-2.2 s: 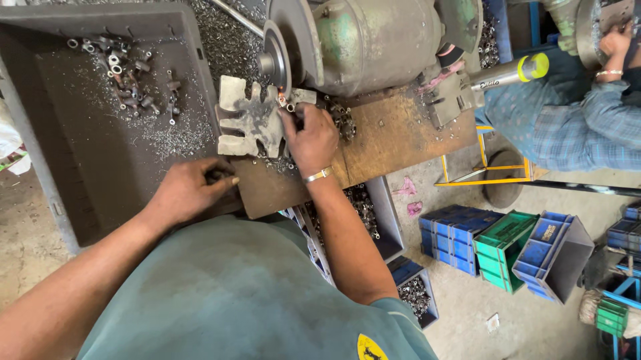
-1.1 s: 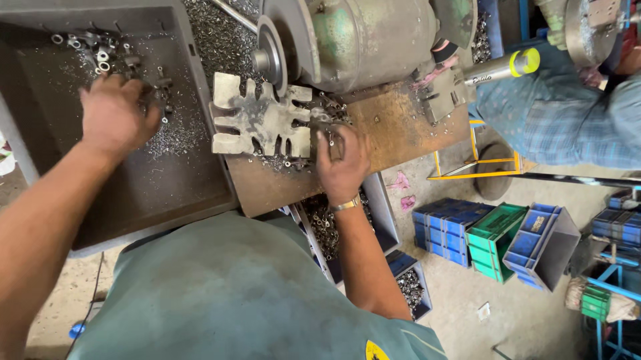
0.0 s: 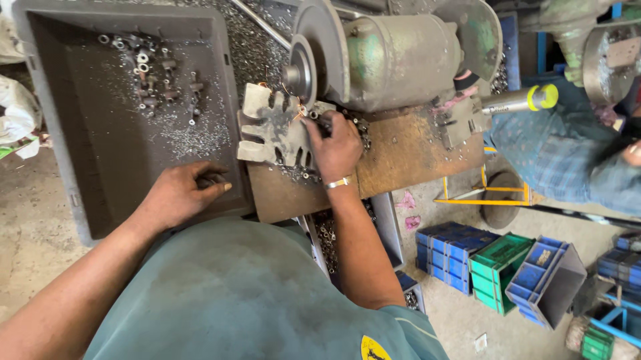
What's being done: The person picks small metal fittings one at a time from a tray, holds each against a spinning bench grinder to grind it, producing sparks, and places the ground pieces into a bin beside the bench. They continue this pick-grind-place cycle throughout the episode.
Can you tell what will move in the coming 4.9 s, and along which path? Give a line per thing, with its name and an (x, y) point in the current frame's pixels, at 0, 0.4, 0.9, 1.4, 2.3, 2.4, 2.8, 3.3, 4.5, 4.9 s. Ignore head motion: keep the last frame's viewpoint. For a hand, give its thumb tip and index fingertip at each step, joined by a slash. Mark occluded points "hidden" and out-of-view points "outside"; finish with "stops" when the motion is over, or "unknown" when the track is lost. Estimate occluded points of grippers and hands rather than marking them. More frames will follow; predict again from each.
small metal T-fitting: (311, 114) (305, 123) (348, 152) hidden hidden hidden hidden hidden hidden hidden
small metal T-fitting: hidden hidden (164, 92) (293, 165) (312, 114) (311, 113) (296, 152) hidden hidden hidden
small metal T-fitting: (194, 111) (194, 111) (194, 111) (194, 111) (194, 111) (194, 111) (217, 129) (249, 155) (299, 119) (321, 147)
small metal T-fitting: (195, 86) (195, 86) (195, 86) (195, 86) (195, 86) (195, 86) (195, 86) (195, 86) (195, 86) (204, 104)
left hand: (226, 187)/(222, 171) (216, 164)/(211, 147) (175, 101)/(168, 93) (250, 174)/(256, 158) (224, 181)/(225, 170) (220, 170)/(218, 159) (210, 107)/(185, 93) (245, 154)/(250, 144) (223, 151)/(214, 134) (207, 93)/(201, 73)
right hand: (307, 120)/(325, 118) (299, 129)/(316, 124) (332, 153)/(348, 150) (281, 161)/(291, 153) (305, 118)/(323, 117) (302, 116)/(318, 115) (297, 154)/(308, 154) (285, 176)/(300, 160) (293, 127)/(305, 123) (319, 156)/(328, 152)

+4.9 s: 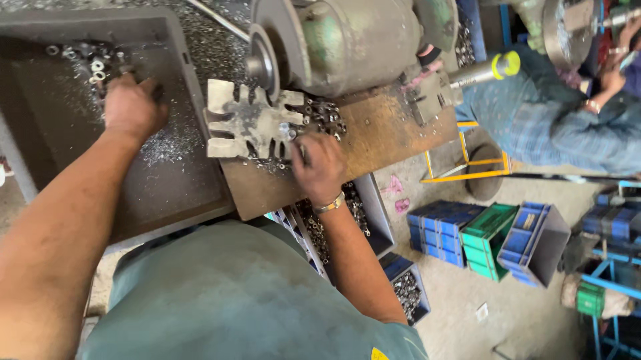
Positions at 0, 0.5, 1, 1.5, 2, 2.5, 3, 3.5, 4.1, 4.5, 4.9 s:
small metal T-fitting: (170, 108) (184, 130) (198, 152) (279, 120) (279, 104) (280, 150) (327, 132) hidden hidden hidden hidden
small metal T-fitting: hidden hidden hidden hidden hidden hidden hidden (124, 124) (264, 137) (275, 107) (280, 103)
left hand: (171, 94)/(162, 75) (194, 126)/(180, 96) (193, 140)/(189, 145) (230, 169)/(224, 164) (216, 183)/(211, 178) (150, 86)/(104, 58) (130, 81)/(102, 65) (141, 132)/(130, 113) (230, 148)/(230, 129) (228, 172)/(230, 163) (203, 186)/(199, 172)
right hand: (291, 144)/(298, 139) (240, 175)/(249, 171) (240, 181)/(249, 155) (273, 126)/(288, 114) (275, 109)/(292, 105) (274, 147)/(282, 142) (317, 143)/(330, 136) (250, 165)/(257, 153) (265, 139)/(276, 129) (269, 115)/(286, 109) (275, 109)/(293, 103)

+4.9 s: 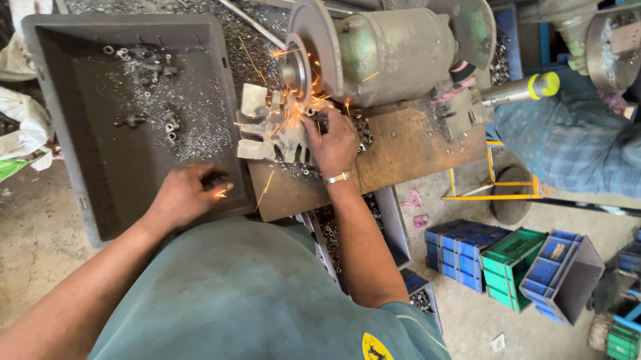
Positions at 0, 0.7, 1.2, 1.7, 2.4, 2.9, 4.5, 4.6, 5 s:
small metal T-fitting: (309, 111) (309, 151) hidden hidden hidden hidden hidden hidden hidden
small metal T-fitting: (171, 131) (226, 153) (266, 169) (307, 115) (302, 125) hidden hidden hidden hidden
small metal T-fitting: (131, 122) (131, 122) (131, 122) hidden hidden (244, 161) (348, 140) (348, 148) hidden
left hand: (229, 186)/(227, 172) (180, 131)/(157, 114) (258, 162)/(262, 165) (169, 126)/(147, 103) (141, 116)/(140, 110) (239, 157)/(245, 149) unknown
right hand: (304, 117)/(322, 112) (308, 146)/(317, 145) (271, 173)/(281, 159) (301, 121)/(317, 118) (299, 130)/(309, 124) (286, 170)/(301, 151) (326, 142)/(340, 139) (329, 150)/(342, 143) (249, 188)/(265, 164)

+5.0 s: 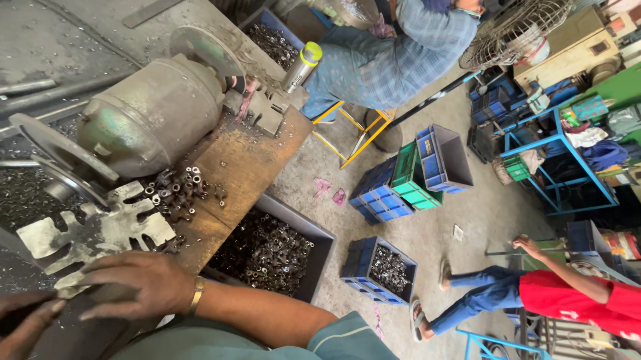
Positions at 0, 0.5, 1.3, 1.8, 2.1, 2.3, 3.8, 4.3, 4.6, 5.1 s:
small metal T-fitting: hidden (137, 218) (128, 200) (141, 245) (173, 208) hidden hidden hidden hidden hidden
small metal T-fitting: hidden hidden hidden hidden hidden outside (110, 203) (129, 236) hidden hidden
small metal T-fitting: hidden hidden hidden hidden hidden hidden outside outside outside (115, 217)
left hand: (85, 290)/(81, 283) (89, 296)/(79, 280) (76, 348)/(66, 336) outside outside outside (72, 339)/(62, 332) outside (9, 305)/outside (89, 296)/(84, 282)
right hand: (95, 312)/(93, 279) (119, 230)/(130, 209) (109, 209)/(124, 195) (127, 254)/(130, 247) (163, 222)/(169, 208) (167, 219)/(173, 203) (103, 213)/(121, 197) (136, 237)/(141, 229) (147, 246)/(152, 227) (118, 223)/(130, 204)

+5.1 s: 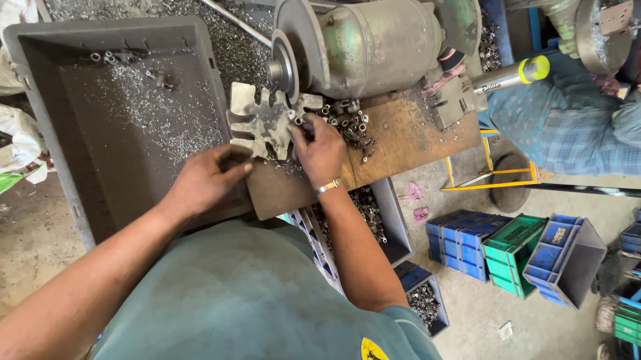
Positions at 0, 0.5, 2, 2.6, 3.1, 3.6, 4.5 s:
small metal T-fitting: (297, 120) (298, 107) hidden hidden hidden hidden hidden
small metal T-fitting: (160, 80) (160, 80) (295, 122) (297, 108) (292, 120) (334, 136) hidden
small metal T-fitting: (104, 57) (104, 57) (104, 57) (104, 57) (104, 57) (191, 83) (294, 114)
left hand: (248, 167)/(248, 153) (227, 173)/(227, 161) (233, 172)/(230, 165) (222, 185)/(220, 176) (168, 118)/(155, 96) (115, 49)/(99, 47) (243, 173)/(241, 165)
right hand: (291, 125)/(307, 115) (292, 113)/(310, 109) (289, 128)/(303, 115) (294, 113)/(313, 110) (289, 127)/(302, 118) (330, 141)/(344, 136) (289, 121)/(303, 116)

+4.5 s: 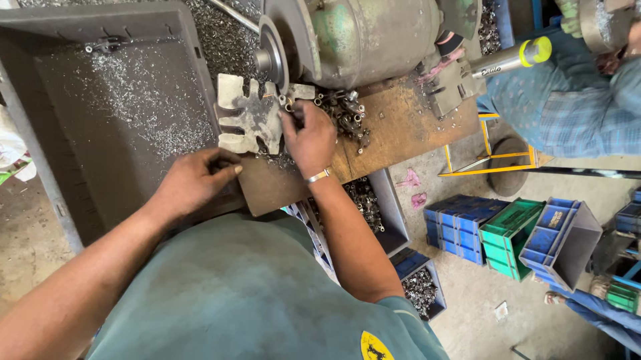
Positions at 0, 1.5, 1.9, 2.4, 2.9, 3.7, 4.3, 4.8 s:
small metal T-fitting: (287, 104) (352, 130) hidden hidden hidden hidden hidden hidden
small metal T-fitting: (105, 45) hidden (244, 152) (291, 106) (293, 97) hidden hidden hidden
small metal T-fitting: hidden hidden hidden hidden hidden (304, 163) (293, 169) (284, 175)
left hand: (235, 168)/(234, 160) (145, 51)/(113, 33) (232, 140)/(234, 140) (230, 177)/(230, 169) (222, 185)/(223, 179) (246, 163)/(250, 157) (246, 187)/(243, 189) (272, 196)/(269, 173)
right hand: (282, 113)/(296, 107) (342, 129)/(356, 124) (253, 173)/(265, 149) (286, 114)/(301, 106) (287, 104)/(305, 99) (271, 195)/(278, 187) (293, 174)/(298, 157) (291, 181)/(299, 155)

